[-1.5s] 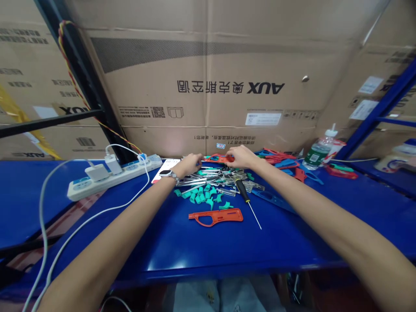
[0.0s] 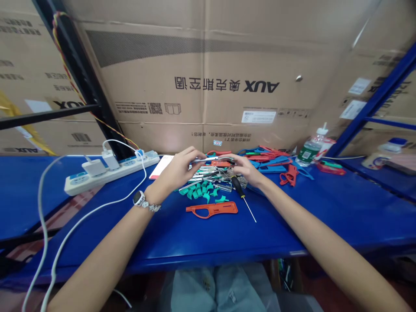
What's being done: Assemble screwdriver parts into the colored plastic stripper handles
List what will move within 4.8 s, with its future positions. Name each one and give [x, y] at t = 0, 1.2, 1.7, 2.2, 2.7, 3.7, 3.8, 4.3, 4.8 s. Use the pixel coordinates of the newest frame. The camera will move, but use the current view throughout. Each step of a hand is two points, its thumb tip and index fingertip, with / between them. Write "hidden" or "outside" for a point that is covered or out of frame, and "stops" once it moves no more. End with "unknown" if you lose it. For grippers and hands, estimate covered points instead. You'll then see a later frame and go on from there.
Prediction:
long silver metal tube: [209, 159] [193, 189] [187, 195] [187, 205] [167, 203] [167, 204] [167, 203] [167, 203] [172, 202]
left hand: [204, 161]/[206, 161] [197, 193]/[196, 192] [193, 197]/[189, 201] [200, 210]/[196, 198] [205, 219]/[202, 220] [207, 218]/[202, 219] [207, 218]/[201, 219] [209, 219]/[208, 214] [213, 214]/[211, 215]
right hand: [226, 170]/[215, 160] [224, 193]/[221, 188] [220, 209]/[218, 203] [214, 209]/[217, 211] [215, 213]/[216, 214] [214, 214]/[217, 216] [214, 214]/[216, 216] [219, 221]/[214, 217] [222, 197]/[216, 197]

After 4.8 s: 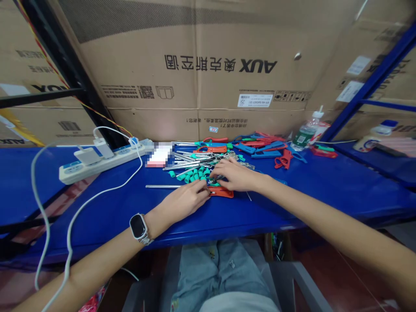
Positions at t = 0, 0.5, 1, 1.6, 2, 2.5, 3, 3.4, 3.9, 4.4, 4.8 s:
long silver metal tube: [170, 186] [169, 186] [169, 185] [166, 188] [167, 189] [165, 190] [165, 189] [167, 188] [158, 189] [148, 191] [148, 191]
small metal insert: hidden [211, 173] [212, 181] [212, 188] [212, 189] [211, 188] [212, 187] [215, 186] [219, 186] stops
green plastic trigger: hidden hidden hidden hidden hidden hidden hidden hidden [196, 169] [204, 166] [207, 166]
left hand: [211, 196]/[209, 197] [209, 195]/[207, 198] [209, 194]/[208, 197] [210, 194]/[210, 184] [211, 195]/[209, 194] [209, 195]/[211, 186] [208, 195]/[214, 186] [212, 191]/[214, 184] [196, 169]/[200, 170] [206, 175]/[212, 162] [208, 173]/[216, 161]
right hand: [219, 180]/[213, 181] [212, 180]/[214, 179] [217, 184]/[211, 180] [218, 191]/[208, 186] [217, 191]/[208, 186] [218, 192]/[206, 185] [222, 196]/[212, 188] [218, 178]/[215, 175] [222, 179]/[215, 180] [207, 171]/[209, 165] [207, 173]/[206, 163]

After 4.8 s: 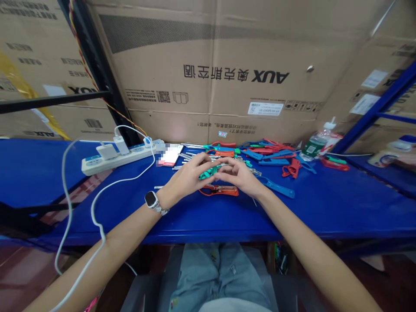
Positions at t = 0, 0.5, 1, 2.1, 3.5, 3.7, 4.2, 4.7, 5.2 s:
green plastic trigger: [215, 168] [215, 173] [206, 182] [208, 190] [211, 188] stops
left hand: [215, 175]/[224, 164] [212, 181]/[220, 165] [208, 186]/[207, 181] [204, 188]/[212, 189] [208, 185]/[206, 189] [207, 187]/[206, 189] [206, 185]/[205, 187] [210, 186]/[208, 189] [208, 193]/[208, 194]
right hand: [215, 174]/[214, 165] [218, 174]/[219, 170] [219, 178]/[224, 181] [216, 188]/[220, 188] [216, 188]/[219, 189] [216, 188]/[220, 189] [216, 187]/[220, 188] [217, 186]/[219, 185] [213, 189]/[216, 190]

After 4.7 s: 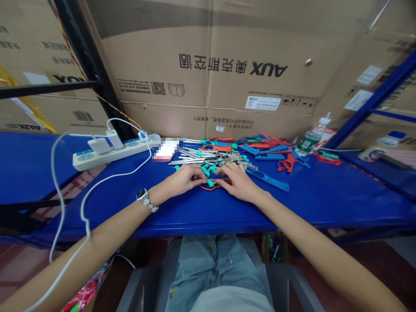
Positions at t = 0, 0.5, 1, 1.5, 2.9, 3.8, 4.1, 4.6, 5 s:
left hand: [207, 181]/[206, 184] [205, 187]/[205, 188] [206, 185]/[206, 189] [206, 185]/[205, 190] [203, 182]/[207, 184] [205, 181]/[204, 182] [202, 180]/[201, 184] [199, 184]/[202, 186] [199, 183]/[205, 180]
right hand: [214, 181]/[217, 179] [211, 183]/[214, 184] [212, 182]/[213, 184] [211, 182]/[213, 184] [211, 191]/[212, 185] [213, 186]/[214, 184] stops

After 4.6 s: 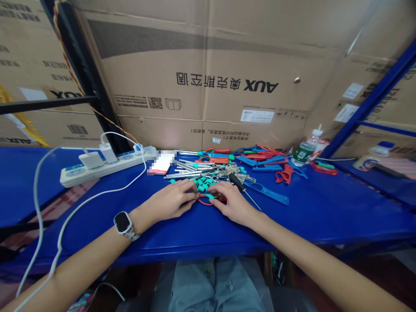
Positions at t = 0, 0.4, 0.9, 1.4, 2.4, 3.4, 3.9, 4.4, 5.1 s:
long silver metal tube: hidden hidden hidden [190, 195] [171, 196] [175, 197] stops
left hand: [195, 200]/[198, 202] [195, 198]/[201, 195] [194, 197]/[193, 201] [202, 199]/[201, 192] [215, 203]/[213, 198] [199, 170]/[200, 172] [200, 173]/[202, 174] [188, 165]/[190, 167] [179, 172]/[181, 172]
right hand: [210, 200]/[206, 194] [211, 200]/[206, 198] [211, 200]/[207, 198] [210, 198]/[206, 195] [224, 207]/[217, 196] [226, 189]/[217, 184] [220, 176]/[216, 176] [222, 174]/[218, 175] [200, 173]/[198, 173]

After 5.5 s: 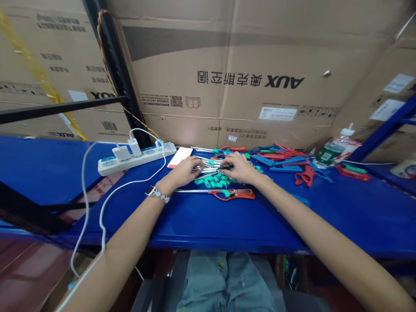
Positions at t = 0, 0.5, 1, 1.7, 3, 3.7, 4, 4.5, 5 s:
orange-red plastic handle cover: [233, 159] [233, 159] [231, 157] [230, 164] [230, 191] [233, 191] [234, 192] [234, 191] [236, 194]
long silver metal tube: [191, 192] [191, 192] [191, 192] [191, 192] hidden [179, 191] [179, 191] [179, 191] [185, 189]
left hand: [201, 171]/[204, 170] [201, 165]/[204, 166] [217, 158]/[218, 156] [224, 162]/[222, 165] [222, 207]/[221, 190] [229, 200]/[220, 194] [228, 200]/[220, 193] [232, 201]/[223, 193] [231, 202]/[224, 194]
right hand: [222, 172]/[220, 169] [234, 166]/[229, 166] [237, 158]/[233, 156] [240, 167]/[232, 164] [233, 198]/[228, 190] [235, 197]/[230, 190] [236, 197]/[231, 190] [236, 197]/[234, 192] [237, 199]/[236, 195]

